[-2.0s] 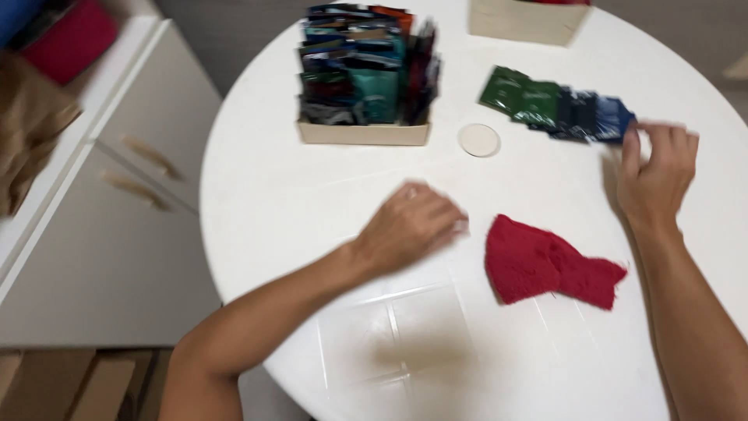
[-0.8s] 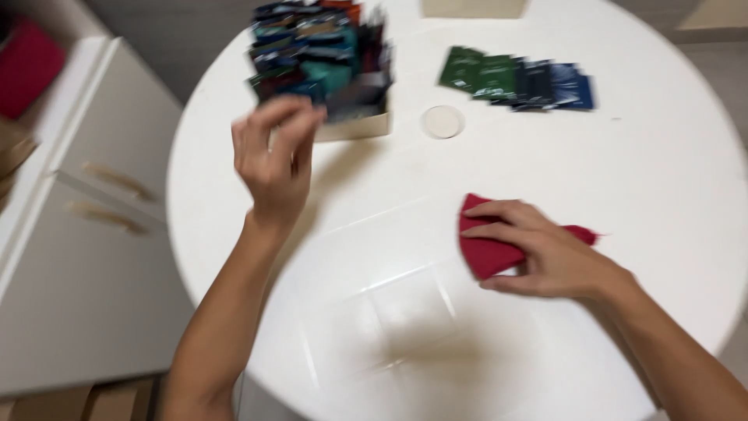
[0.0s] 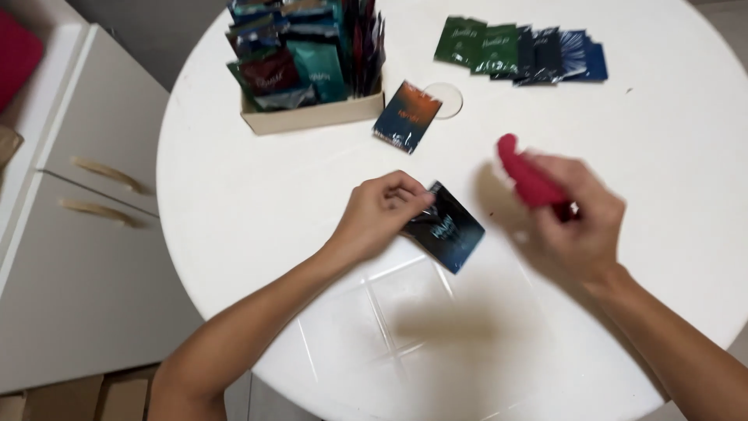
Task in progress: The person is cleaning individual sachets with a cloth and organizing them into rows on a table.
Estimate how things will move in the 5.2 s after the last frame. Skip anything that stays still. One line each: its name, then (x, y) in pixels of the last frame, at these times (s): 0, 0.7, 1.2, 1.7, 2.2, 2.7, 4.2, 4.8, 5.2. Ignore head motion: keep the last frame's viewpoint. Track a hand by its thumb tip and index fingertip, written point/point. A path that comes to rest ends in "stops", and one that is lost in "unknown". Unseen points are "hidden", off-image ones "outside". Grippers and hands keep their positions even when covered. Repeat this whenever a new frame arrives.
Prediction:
red cloth: (535, 184) (520, 259) (625, 260) (544, 254) (606, 228) (606, 228) (546, 220) (471, 193) (533, 176)
black and blue sachet: (445, 227) (451, 238) (515, 267) (496, 288) (497, 263) (640, 65) (616, 51) stops
orange and navy sachet: (407, 116) (407, 116) (407, 116) (407, 116) (407, 116) (407, 116) (456, 164) (458, 185) (459, 198)
left hand: (432, 198)/(424, 203) (438, 213)/(429, 214) (486, 294)/(485, 295) (479, 296)/(467, 299) (465, 277)/(466, 265) (451, 245)/(462, 238) (445, 214)/(445, 184) (437, 224)/(433, 187) (444, 224)/(439, 185)
right hand: (549, 201)/(533, 159) (523, 284)/(497, 272) (594, 290)/(594, 267) (530, 283)/(505, 251) (533, 257)/(527, 240) (655, 84)/(679, 78) (542, 241)/(521, 211) (458, 223)/(438, 200) (517, 208)/(500, 181)

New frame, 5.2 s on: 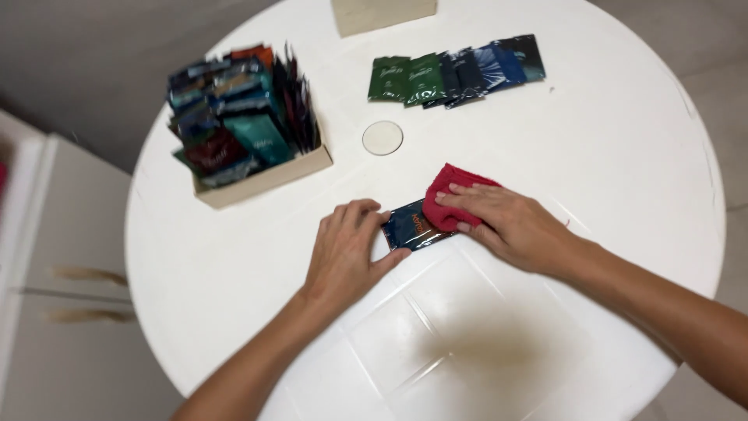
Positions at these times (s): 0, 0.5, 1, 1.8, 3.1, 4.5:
red cloth: (456, 199) (496, 187) (490, 186) (470, 239) (472, 253) (472, 253)
orange and navy sachet: (413, 226) (411, 244) (391, 228) (423, 263) (537, 51) (548, 49)
left hand: (401, 255)/(388, 219) (388, 233)/(377, 212) (373, 219)/(366, 212) (406, 277)/(414, 270) (422, 311)/(413, 301) (391, 248)/(392, 242)
right hand: (460, 226)/(440, 204) (487, 168)/(477, 181) (503, 167)/(490, 159) (499, 259)/(468, 245) (551, 28)/(557, 32) (433, 238)/(424, 218)

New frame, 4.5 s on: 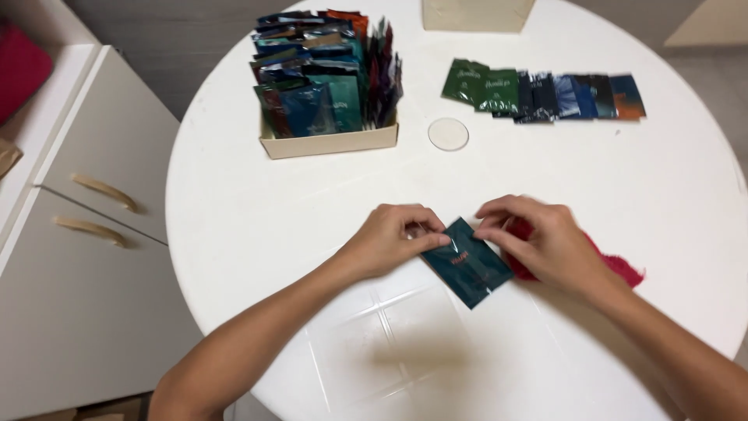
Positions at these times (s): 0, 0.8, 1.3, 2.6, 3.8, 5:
red cloth: (573, 255) (474, 241) (537, 255) (539, 254) (539, 254) (545, 245)
dark teal sachet: (466, 262) (403, 252) (452, 217) (469, 250) (438, 79) (438, 79)
blue sachet: (306, 110) (306, 110) (306, 110) (306, 110) (306, 110) (454, 237)
left hand: (441, 238)/(442, 233) (408, 232)/(406, 240) (422, 215)/(420, 212) (446, 241)/(449, 237) (478, 301)/(471, 282) (427, 219)/(425, 219)
right hand: (484, 238)/(479, 217) (420, 259)/(417, 252) (510, 253)/(507, 243) (495, 265)/(502, 255) (337, 93)/(330, 72) (547, 262)/(540, 230)

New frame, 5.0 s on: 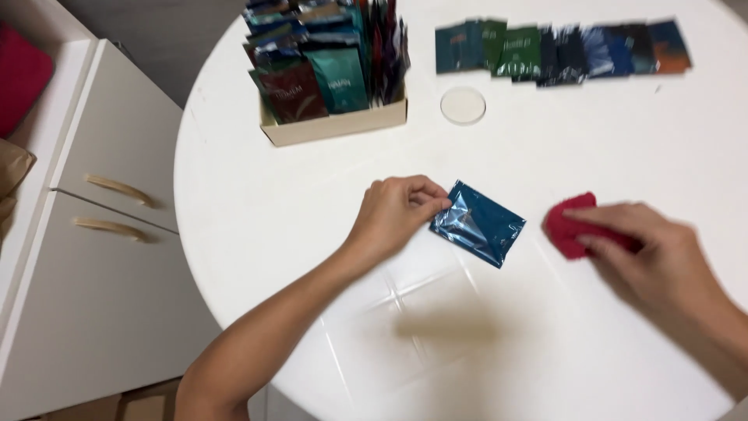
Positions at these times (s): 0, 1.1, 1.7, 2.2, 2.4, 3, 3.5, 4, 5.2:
red cloth: (579, 227) (620, 208) (588, 229) (558, 236) (558, 236) (558, 236) (558, 236) (558, 236) (549, 242)
blue sachet: (478, 223) (527, 260) (515, 247) (470, 25) (446, 38) (434, 42) (419, 48) stops
green sachet: hidden hidden hidden hidden hidden hidden (404, 35) (479, 215) (478, 240)
left hand: (449, 206)/(446, 206) (481, 248)/(486, 258) (457, 226)/(474, 237) (485, 260)/(486, 235) (483, 266)/(486, 247) (497, 262)/(494, 252) (452, 209)/(449, 198) (461, 214)/(438, 230) (454, 227)/(439, 227)
right hand: (582, 246)/(574, 213) (626, 213)/(621, 183) (578, 249)/(551, 205) (489, 31)/(499, 38) (460, 41)/(464, 44) (376, 48)/(397, 55) (439, 24)/(447, 19) (491, 243)/(492, 237) (555, 269)/(535, 234)

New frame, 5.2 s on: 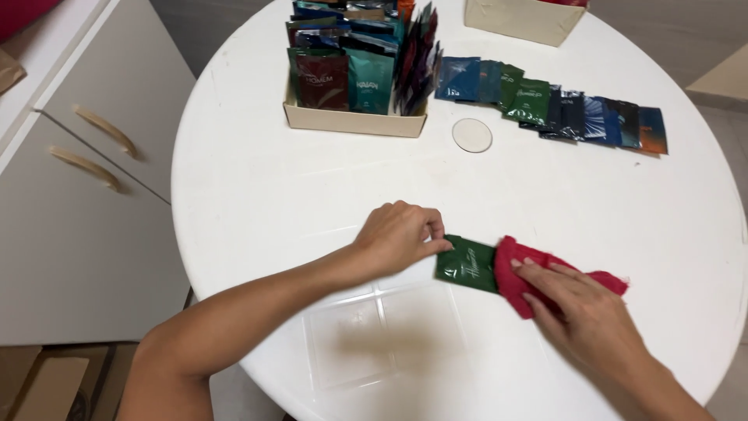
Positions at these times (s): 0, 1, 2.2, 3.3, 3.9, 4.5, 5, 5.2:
red cloth: (540, 275) (579, 264) (530, 267) (530, 267) (440, 266) (545, 296) (531, 280) (545, 253)
green sachet: (467, 263) (510, 241) (450, 83) stops
turquoise sachet: (369, 82) (369, 82) (369, 82) (469, 267) (431, 254) (471, 240) (509, 244) (497, 275)
left hand: (449, 245)/(434, 243) (473, 239)/(473, 235) (484, 308)/(502, 272) (455, 242)/(453, 242) (428, 234)/(424, 239) (459, 218)/(456, 219) (476, 294)/(463, 300) (481, 299)/(476, 295)
right hand: (531, 304)/(521, 268) (551, 285)/(577, 243) (469, 61)/(478, 72) (492, 255)/(492, 232) (459, 277)/(458, 236) (543, 311)/(523, 283) (497, 305)/(481, 267) (505, 271)/(493, 236)

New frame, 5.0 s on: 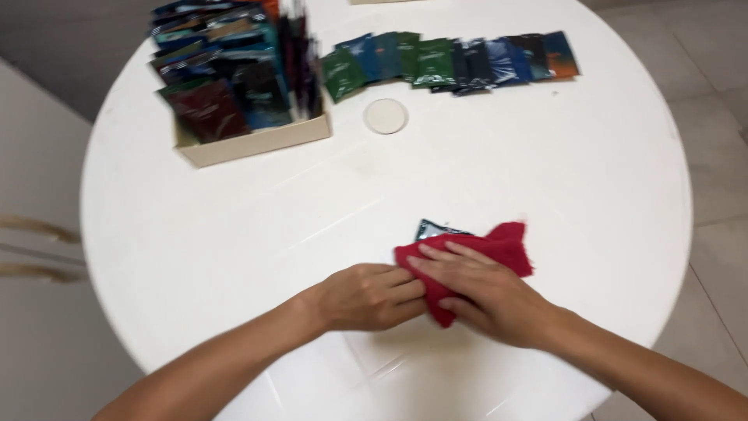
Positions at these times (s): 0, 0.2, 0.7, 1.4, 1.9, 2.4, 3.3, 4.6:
red cloth: (465, 263) (480, 224) (481, 212) (481, 212) (481, 212) (481, 212) (481, 212) (461, 246)
turquoise sachet: (436, 232) (434, 266) (426, 241) (587, 50) (579, 53) stops
maroon sachet: (208, 112) (208, 112) (208, 112) (208, 112) (208, 112) (208, 112) (405, 218) (411, 228)
left hand: (420, 291)/(412, 300) (427, 295)/(423, 292) (397, 231)/(395, 221) (372, 238)/(388, 247) (391, 246)/(405, 253) (399, 267)/(408, 261) (375, 198)/(381, 201) (372, 206)/(371, 210)
right hand: (447, 294)/(422, 260) (450, 253)/(429, 222) (465, 243)/(463, 240) (610, 66)/(613, 65) (618, 36)/(624, 41) (253, 90)/(238, 63) (415, 190)/(412, 182) (461, 280)/(444, 271)

